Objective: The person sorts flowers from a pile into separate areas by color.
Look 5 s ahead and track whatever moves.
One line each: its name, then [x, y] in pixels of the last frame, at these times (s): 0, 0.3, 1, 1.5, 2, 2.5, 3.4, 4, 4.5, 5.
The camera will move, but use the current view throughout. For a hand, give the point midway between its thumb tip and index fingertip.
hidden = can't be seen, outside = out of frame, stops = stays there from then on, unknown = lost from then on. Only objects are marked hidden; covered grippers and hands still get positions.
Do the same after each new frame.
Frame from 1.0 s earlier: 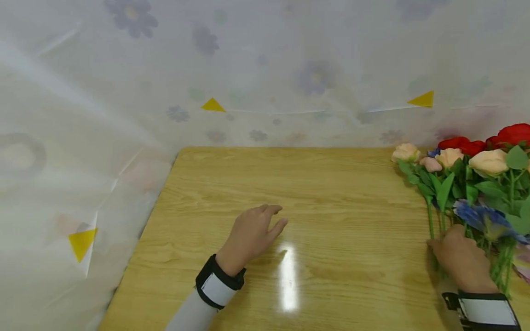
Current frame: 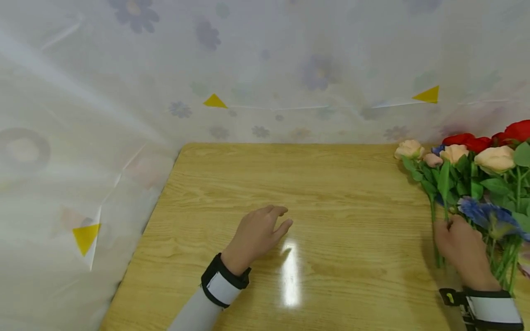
pink tulip: [445, 191] [444, 179] [354, 182] [312, 185] [243, 171] [198, 178] [181, 204] [189, 207] [190, 206] [185, 206]
pink tulip: hidden hidden [446, 190] [446, 190] [446, 190] [446, 190] [446, 190] [435, 196] [442, 193] hidden
left hand: [292, 217] [299, 223] [339, 223] [332, 215] [253, 192] [204, 192] [181, 212] [184, 216] [185, 215] [180, 216]
right hand: [447, 229] [442, 208] [363, 224] [333, 234] [402, 216] [436, 241] [438, 254] [453, 236] [463, 230] unknown

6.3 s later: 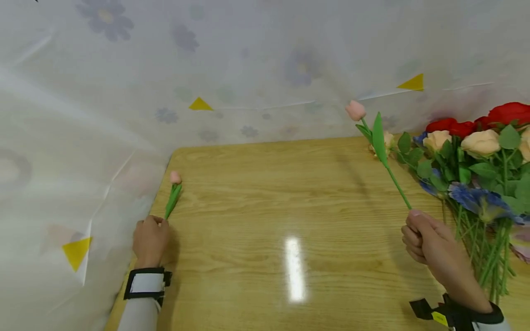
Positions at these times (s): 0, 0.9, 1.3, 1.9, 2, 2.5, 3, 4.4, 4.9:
pink tulip: [389, 170] [300, 180] [282, 182] [242, 165] [227, 156] [185, 167] [166, 189] [171, 218] [172, 217]
left hand: [166, 222] [315, 219] [313, 221] [260, 206] [241, 201] [200, 203] [175, 214] [160, 236] [163, 233]
right hand: [416, 225] [335, 252] [314, 259] [349, 240] [378, 229] unknown

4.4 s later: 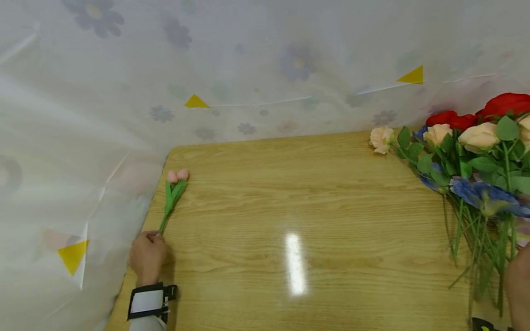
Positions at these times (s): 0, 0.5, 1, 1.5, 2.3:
peach rose: hidden hidden hidden [386, 183] [311, 195]
left hand: [157, 235] [160, 233] [195, 214] [284, 227] [336, 234]

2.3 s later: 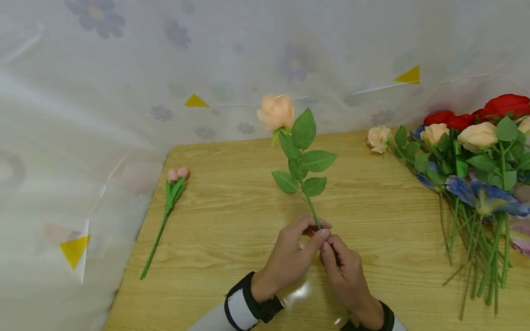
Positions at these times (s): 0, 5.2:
peach rose: [307, 193] [198, 210]
red rose: [506, 161] [510, 119]
left hand: [331, 231] [200, 204]
right hand: [324, 248] [493, 244]

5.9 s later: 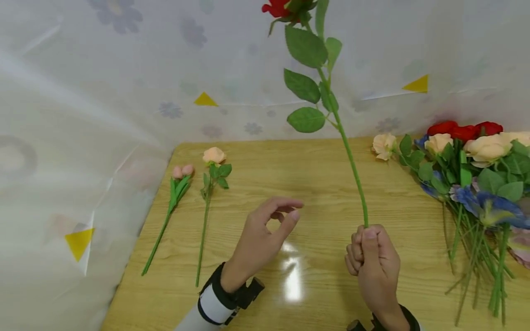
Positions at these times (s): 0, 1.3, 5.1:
red rose: [338, 120] [291, 107] [259, 205]
left hand: [302, 210] [313, 208] [258, 236]
right hand: [365, 241] [336, 234] outside

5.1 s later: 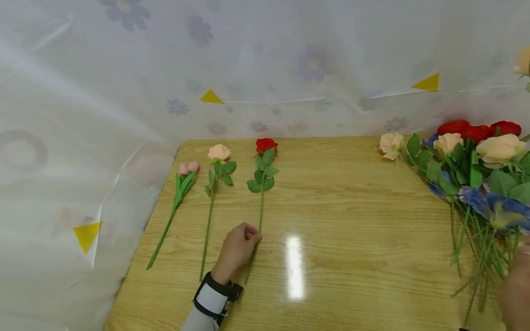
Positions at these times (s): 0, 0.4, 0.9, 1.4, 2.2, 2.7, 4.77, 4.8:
peach rose: [525, 138] [519, 138] [425, 144] [344, 143] [303, 166] [294, 144] [220, 200] [220, 201]
left hand: [261, 234] [264, 225] [289, 220] [325, 222] [347, 237] [315, 220] [221, 223] [222, 224]
right hand: outside [502, 245] [428, 241] [371, 242] [338, 248] [335, 249] [526, 255] [526, 254]

